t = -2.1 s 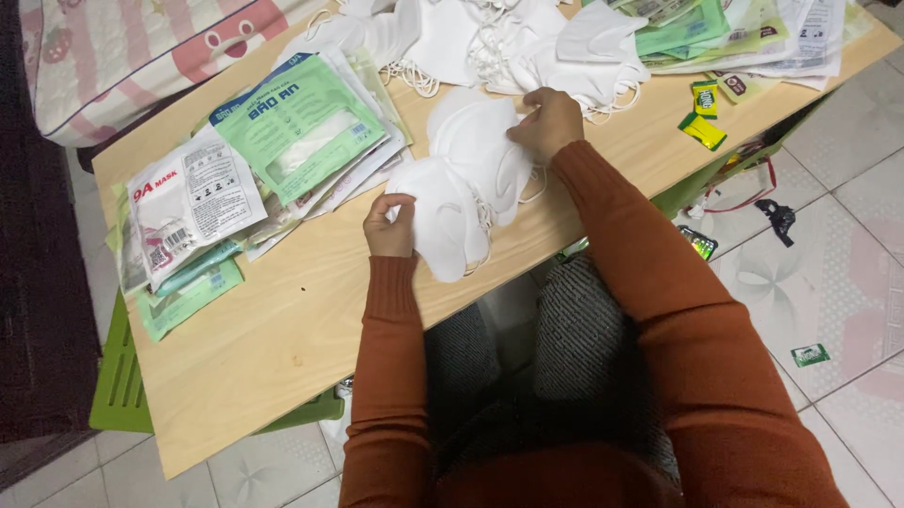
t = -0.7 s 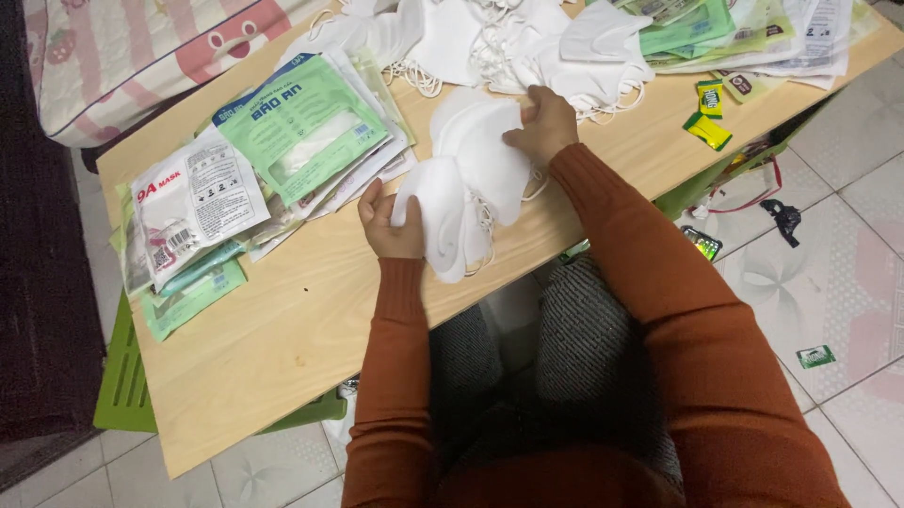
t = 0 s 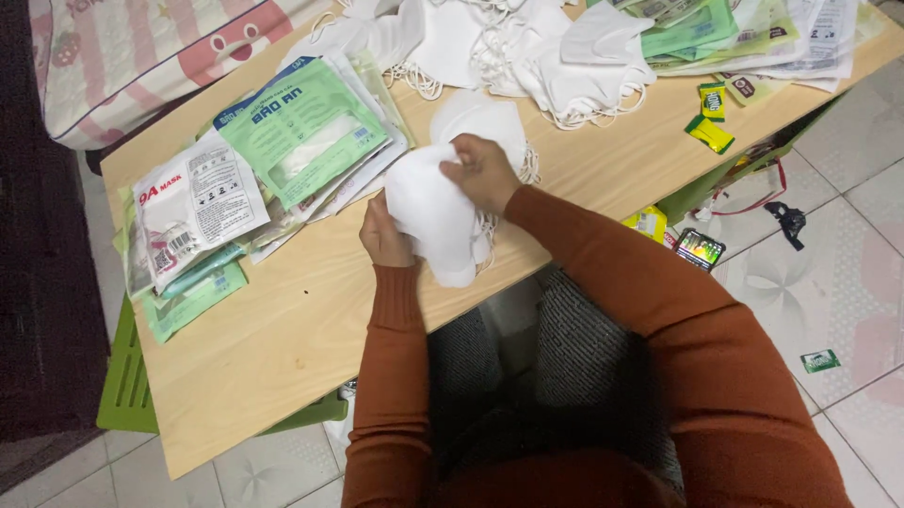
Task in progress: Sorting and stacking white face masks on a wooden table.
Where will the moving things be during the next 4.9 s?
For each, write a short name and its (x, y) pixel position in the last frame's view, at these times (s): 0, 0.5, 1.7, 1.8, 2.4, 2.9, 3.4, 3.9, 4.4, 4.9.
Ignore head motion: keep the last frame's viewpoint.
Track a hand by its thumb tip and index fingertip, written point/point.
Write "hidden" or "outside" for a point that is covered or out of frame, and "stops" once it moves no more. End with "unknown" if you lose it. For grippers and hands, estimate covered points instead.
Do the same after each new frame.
white face mask: (487, 124) (480, 149) (436, 200) (436, 200) hidden hidden hidden hidden hidden hidden
white face mask: hidden hidden (480, 142) (479, 144) (440, 152) (432, 203) (432, 203) hidden hidden hidden
white face mask: hidden hidden hidden hidden hidden (478, 145) (483, 88) (433, 202) (432, 203) hidden
white face mask: hidden hidden hidden hidden hidden hidden hidden (461, 130) (468, 140) (445, 148)
left hand: (372, 199)/(396, 183) (388, 204)/(382, 186) (405, 205)/(402, 187) (407, 206)/(404, 188) (389, 190)/(402, 187) (404, 204)/(372, 179) (403, 202)/(407, 191) (404, 197)/(406, 197) (407, 203)/(383, 180) (391, 190)/(408, 188)
right hand: (443, 161)/(445, 150) (500, 144)/(512, 109) (502, 139)/(522, 104) (506, 136)/(519, 110) (469, 126)/(473, 114) (497, 148)/(512, 117) (515, 83)/(527, 79) (464, 148)/(467, 132) (499, 134)/(504, 126) (476, 124)/(481, 116)

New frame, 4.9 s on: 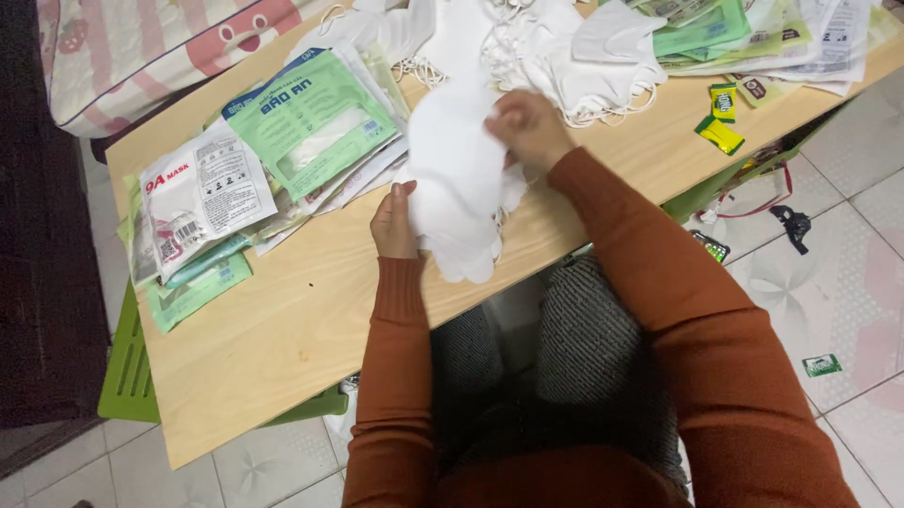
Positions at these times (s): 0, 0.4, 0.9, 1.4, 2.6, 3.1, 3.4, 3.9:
white face mask: (455, 145) (440, 199) (440, 199) hidden hidden hidden hidden hidden
white face mask: hidden (483, 141) (491, 84) (439, 198) hidden hidden hidden hidden
white face mask: hidden hidden hidden (478, 135) (418, 182) (405, 184) (397, 188) hidden
white face mask: hidden hidden hidden hidden (468, 123) (469, 120) (407, 100) hidden
stack of white face masks: hidden hidden hidden hidden (453, 224) (445, 216) (424, 212) (344, 209)
left hand: (399, 186)/(415, 185) (418, 199)/(386, 172) (418, 196)/(417, 185) (417, 194)/(413, 187) (406, 190)/(403, 191) (390, 198)/(351, 186) (367, 200)/(371, 185) (345, 211)/(314, 192)
right hand: (487, 121)/(492, 114) (499, 145)/(511, 117) (528, 85)/(531, 78) (495, 142)/(501, 123) (486, 148)/(487, 126) (498, 153)/(497, 141) (448, 137)/(439, 123) (398, 224)/(386, 193)

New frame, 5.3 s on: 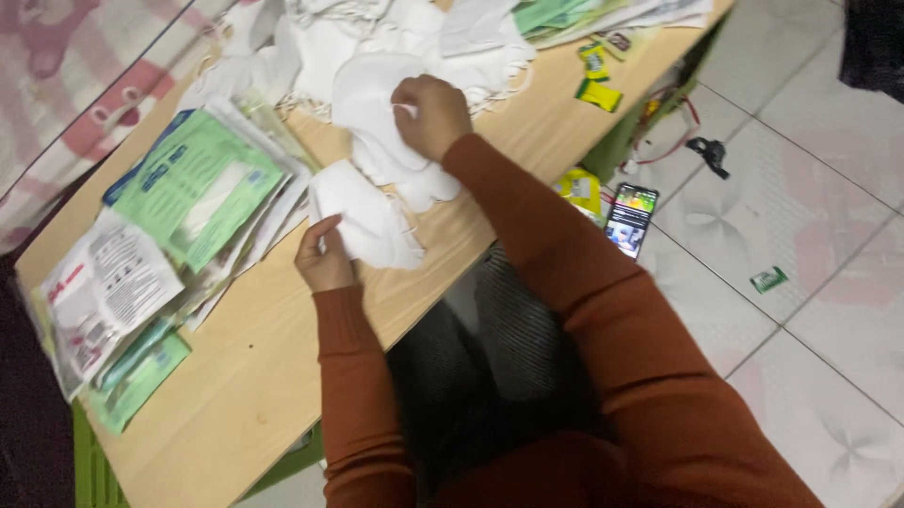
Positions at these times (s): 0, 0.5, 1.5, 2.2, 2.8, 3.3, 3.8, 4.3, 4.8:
stack of white face masks: (384, 124) (395, 147) stops
white face mask: hidden hidden (381, 154) (334, 214) hidden hidden hidden hidden hidden
white face mask: hidden hidden hidden (395, 151) (335, 240) hidden hidden hidden hidden
white face mask: hidden hidden hidden hidden (387, 160) (341, 207) (366, 240) (381, 243) hidden
white face mask: hidden hidden hidden hidden hidden hidden (403, 143) (388, 172) (376, 231)
left hand: (334, 230)/(336, 218) (315, 230)/(327, 228) (330, 244)/(311, 253) (324, 244)/(315, 234) (301, 259)/(287, 242) (310, 236)/(303, 230) (342, 242)/(302, 224) (345, 233)/(342, 225) (337, 244)/(332, 234)
right hand: (400, 112)/(395, 108) (351, 225)/(346, 218) (406, 162)/(404, 150) (350, 223)/(350, 219) (401, 187)/(398, 163) (352, 194)/(355, 188) (428, 178)/(422, 160) (404, 203)/(405, 197) (424, 198)/(415, 173)

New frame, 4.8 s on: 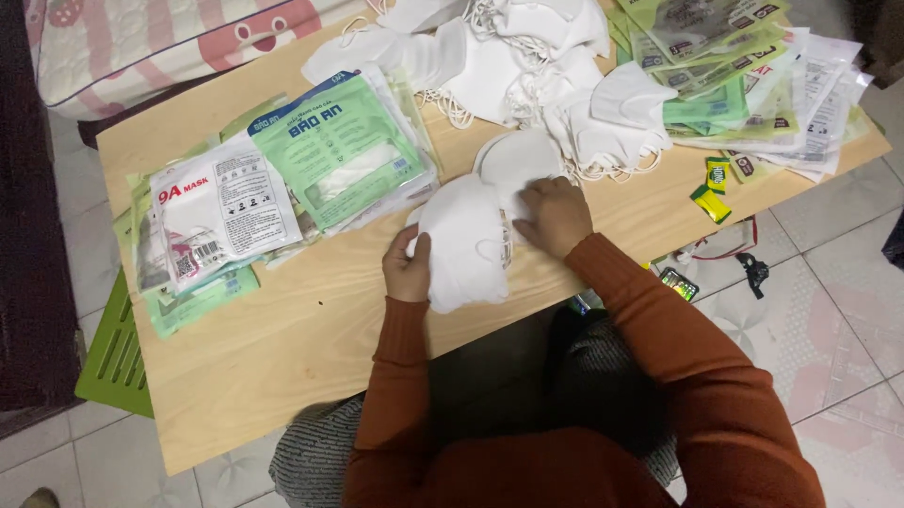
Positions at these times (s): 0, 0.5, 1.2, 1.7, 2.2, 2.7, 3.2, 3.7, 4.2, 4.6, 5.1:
white face mask: (520, 167) (523, 164) (453, 227) (465, 238) hidden hidden hidden hidden hidden hidden hidden
white face mask: hidden hidden (522, 168) (509, 176) (465, 239) (471, 237) hidden hidden hidden hidden hidden
white face mask: hidden hidden hidden hidden (520, 170) (529, 157) (464, 233) (463, 239) hidden hidden hidden
white face mask: hidden hidden hidden hidden hidden hidden (516, 167) (530, 150) (458, 220) (460, 228) hidden
white face mask: hidden hidden hidden hidden hidden hidden hidden hidden (524, 158) (520, 162) (461, 215)
left hand: (422, 236)/(421, 224) (433, 233)/(433, 220) (411, 229)/(403, 216) (440, 229)/(435, 217) (441, 237)/(421, 212) (440, 223)/(439, 214) (434, 218)/(423, 195) (428, 216)/(430, 208) (438, 223)/(424, 201) (437, 225)/(434, 207) (442, 226)/(434, 209)
right hand: (519, 223)/(519, 196) (522, 200)/(522, 192) (533, 231)/(530, 200) (526, 212)/(524, 197) (534, 214)/(534, 192) (532, 198)/(533, 182) (519, 209)/(519, 182) (533, 179)/(533, 170) (501, 217)/(496, 200) (533, 192)/(535, 184) (471, 234)/(472, 218)

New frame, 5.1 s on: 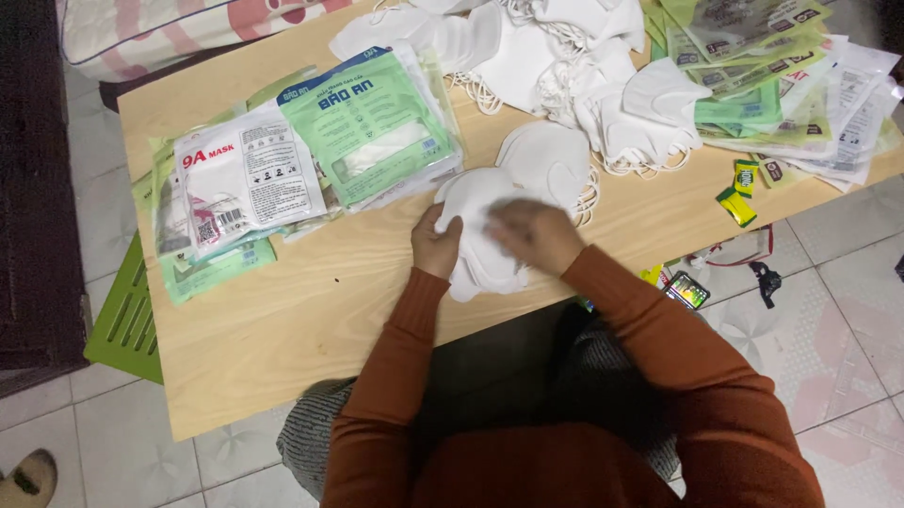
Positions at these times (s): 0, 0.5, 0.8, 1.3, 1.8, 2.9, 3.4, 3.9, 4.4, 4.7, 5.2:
white face mask: (480, 209) (487, 226) (487, 226) (487, 226) hidden hidden hidden hidden hidden hidden hidden
white face mask: (545, 162) (540, 158) (538, 156) (539, 149) (481, 204) (492, 228) hidden hidden hidden hidden hidden
white face mask: hidden hidden hidden hidden (545, 165) (563, 149) (497, 219) (497, 220) (497, 220) hidden hidden
white face mask: hidden hidden hidden hidden hidden hidden (541, 149) (539, 150) (573, 144) (483, 213) (501, 218)
left hand: (459, 219)/(452, 201) (455, 224)/(458, 205) (456, 223)/(459, 207) (458, 225)/(462, 209) (462, 212)/(461, 210) (461, 222)/(461, 217) (462, 219)/(463, 218) (465, 222)/(462, 217) (463, 220)/(455, 216) (465, 207)/(464, 215) (473, 220)/(464, 213)
right hand: (490, 230)/(492, 213) (540, 198)/(544, 182) (539, 185)/(545, 174) (539, 170)/(542, 162) (483, 228)/(477, 216) (557, 158)/(564, 152) (530, 185)/(526, 171) (553, 187)/(553, 176) (595, 152)/(590, 134) (510, 213)/(499, 197) (542, 191)/(555, 161)

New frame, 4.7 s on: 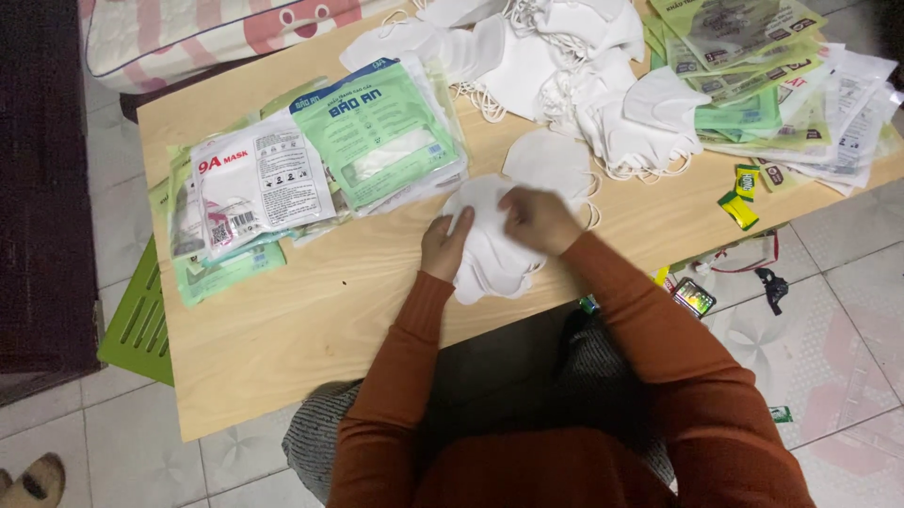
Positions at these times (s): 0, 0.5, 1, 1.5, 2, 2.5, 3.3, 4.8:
white face mask: (487, 219) (505, 224) (486, 218) hidden hidden hidden hidden hidden
white face mask: (548, 162) (547, 155) (556, 152) (485, 207) (496, 215) hidden hidden hidden
white face mask: hidden hidden (556, 180) (556, 180) (555, 177) (487, 198) (470, 224) (497, 244)
white face mask: hidden hidden hidden hidden hidden hidden (560, 143) (518, 167)
left hand: (470, 212)/(468, 221) (477, 225)/(469, 218) (456, 221)/(436, 194) (474, 216)/(461, 204) (470, 217)/(472, 199) (482, 210)/(469, 197) (448, 223)/(441, 203) (459, 199)/(472, 200)
right hand: (513, 219)/(503, 203) (545, 199)/(557, 169) (574, 171)/(570, 159) (513, 218)/(507, 201) (564, 181)/(583, 159) (499, 213)/(511, 184) (541, 211)/(534, 189) (539, 181)/(533, 160)

